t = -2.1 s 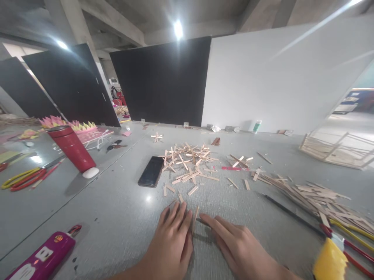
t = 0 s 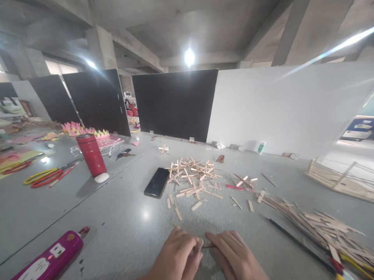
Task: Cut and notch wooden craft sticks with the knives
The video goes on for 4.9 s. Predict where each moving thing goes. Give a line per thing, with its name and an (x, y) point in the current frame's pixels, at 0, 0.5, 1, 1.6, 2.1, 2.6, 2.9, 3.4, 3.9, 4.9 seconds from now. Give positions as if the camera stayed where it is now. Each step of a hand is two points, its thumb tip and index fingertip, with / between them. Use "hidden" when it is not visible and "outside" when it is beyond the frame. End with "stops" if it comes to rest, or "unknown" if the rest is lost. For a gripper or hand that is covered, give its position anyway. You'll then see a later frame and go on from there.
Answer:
wooden craft stick: (200, 243) (193, 241) (180, 222) (183, 228) (184, 229) (184, 228) (185, 231) stops
slim metal craft knife: (210, 247) (210, 242) (211, 236) (215, 232) (216, 234) (216, 234) (216, 235) (216, 235) (216, 234) (219, 225)
left hand: (195, 250)/(199, 253) (198, 229)/(195, 242) (186, 219)/(186, 232) (185, 216)/(187, 225) (185, 217)/(188, 226) (186, 217)/(188, 226) (187, 220)/(188, 230) (188, 220)/(189, 231) (189, 221)/(189, 232) (189, 223)/(188, 233)
right hand: (219, 246)/(205, 240) (218, 244)/(208, 232) (223, 239)/(211, 231) (220, 235)/(211, 233) (221, 236)/(211, 232) (220, 236)/(211, 233) (221, 236)/(210, 233) (221, 237)/(211, 234) (222, 237)/(211, 230) (224, 236)/(212, 217)

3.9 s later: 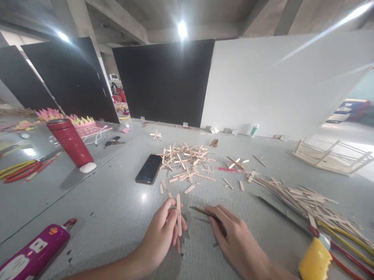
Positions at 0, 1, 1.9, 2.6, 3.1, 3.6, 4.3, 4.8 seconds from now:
wooden craft stick: (179, 215) (179, 215) (179, 215) (179, 216) (180, 221) (174, 222) (179, 243) (181, 254)
slim metal craft knife: (208, 214) (212, 206) (213, 204) (209, 194) (213, 197) stops
yellow utility knife: (316, 260) (316, 260) (316, 260) (316, 260) (307, 263) (302, 265) (229, 220) (225, 226)
black pen: (283, 214) (283, 214) (283, 214) (283, 214) (266, 206) (254, 200) (222, 181) (222, 181)
left hand: (182, 206)/(182, 216) (182, 208)/(181, 216) (183, 208)/(182, 214) (183, 208)/(179, 196) (185, 223)/(187, 227) (176, 229)/(181, 237) (170, 239)/(179, 228) (171, 237)/(179, 236)
right hand: (214, 217)/(203, 212) (216, 216)/(205, 200) (218, 216)/(206, 197) (220, 222)/(203, 208) (274, 227)/(241, 202) (292, 237)/(267, 224) (206, 217)/(203, 216) (202, 226)/(198, 223)

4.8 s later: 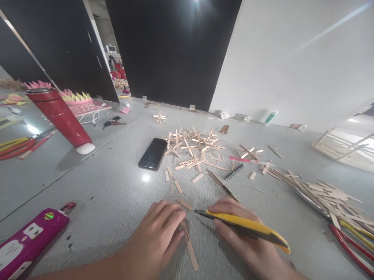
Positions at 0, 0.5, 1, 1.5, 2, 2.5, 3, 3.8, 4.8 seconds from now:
wooden craft stick: (189, 245) (187, 230) (183, 221) (185, 223) (186, 225) (186, 225) (192, 219) (199, 218) (194, 218)
yellow utility knife: (247, 226) (245, 226) (244, 225) (244, 226) (243, 225) (244, 225) (244, 224) (249, 221) (248, 219)
left hand: (178, 226)/(187, 226) (176, 225)/(186, 213) (174, 220)/(175, 193) (179, 224)/(181, 197) (175, 222)/(186, 211) (177, 224)/(186, 225) (176, 227)/(192, 220) (189, 252)/(204, 224) (187, 279)/(203, 229)
right hand: (215, 220)/(208, 215) (213, 219)/(206, 214) (213, 219)/(207, 212) (214, 219)/(208, 214) (213, 220)/(206, 213) (213, 219)/(206, 214) (215, 218)/(207, 208) (218, 212)/(210, 204) (219, 211)/(215, 202)

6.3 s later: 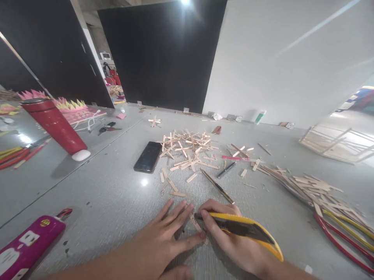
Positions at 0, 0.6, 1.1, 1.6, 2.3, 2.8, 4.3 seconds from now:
wooden craft stick: (197, 226) (197, 226) (188, 214) (173, 191) (168, 194) (179, 200) (178, 206)
slim metal craft knife: (217, 187) (217, 187) (217, 187) (217, 187) (209, 184) (208, 183) (202, 225)
yellow utility knife: (243, 226) (241, 228) (231, 250) (245, 230) (262, 204) stops
left hand: outside/(209, 237) (188, 278)/(208, 237) (178, 220)/(183, 223) (165, 203)/(170, 204) (160, 206)/(164, 207) (161, 207)/(167, 215) (185, 214)/(183, 202)
right hand: (202, 210)/(200, 224) (201, 213)/(197, 224) (234, 221)/(211, 217) (229, 187)/(219, 175) (227, 205)/(207, 183) (227, 207)/(207, 183) (202, 226)/(188, 211)

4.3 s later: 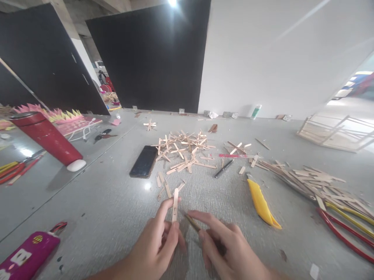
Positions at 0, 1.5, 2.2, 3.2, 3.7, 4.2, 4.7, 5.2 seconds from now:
wooden craft stick: (175, 210) (179, 216) (178, 217) (179, 208) (180, 208) (182, 213) (182, 214) (179, 214)
slim metal craft knife: (200, 229) hidden (189, 227) (192, 225) (194, 224) (195, 226) (196, 226) (191, 236)
left hand: (181, 218)/(181, 206) (176, 235)/(181, 202) (177, 233)/(182, 201) (177, 220)/(181, 236) (177, 223)/(178, 239) (177, 229)/(175, 245) (178, 231)/(176, 247) (175, 233)/(174, 248)

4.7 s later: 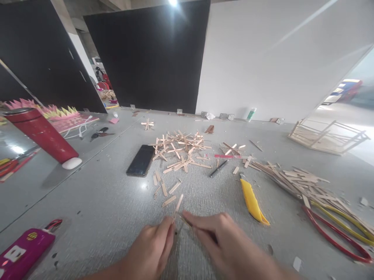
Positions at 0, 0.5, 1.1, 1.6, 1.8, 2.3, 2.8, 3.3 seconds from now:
wooden craft stick: (176, 212) (174, 211) (173, 204) (172, 208) (173, 207) (175, 222) (172, 220) (172, 228)
slim metal craft knife: (189, 223) (185, 232) (188, 215) (189, 213) (189, 213) (190, 217) (187, 218) (189, 222)
left hand: (173, 228)/(171, 244) (170, 230)/(169, 244) (174, 217)/(170, 236) (175, 214)/(178, 201) (175, 212)/(180, 214) (181, 219)/(176, 227) (178, 217)/(176, 227) (176, 223)/(170, 223)
right hand: (194, 227)/(179, 220) (184, 240)/(176, 221) (192, 221)/(177, 214) (192, 215)/(189, 231) (192, 214)/(188, 227) (199, 216)/(197, 223) (196, 222)/(192, 232) (191, 222)/(191, 241)

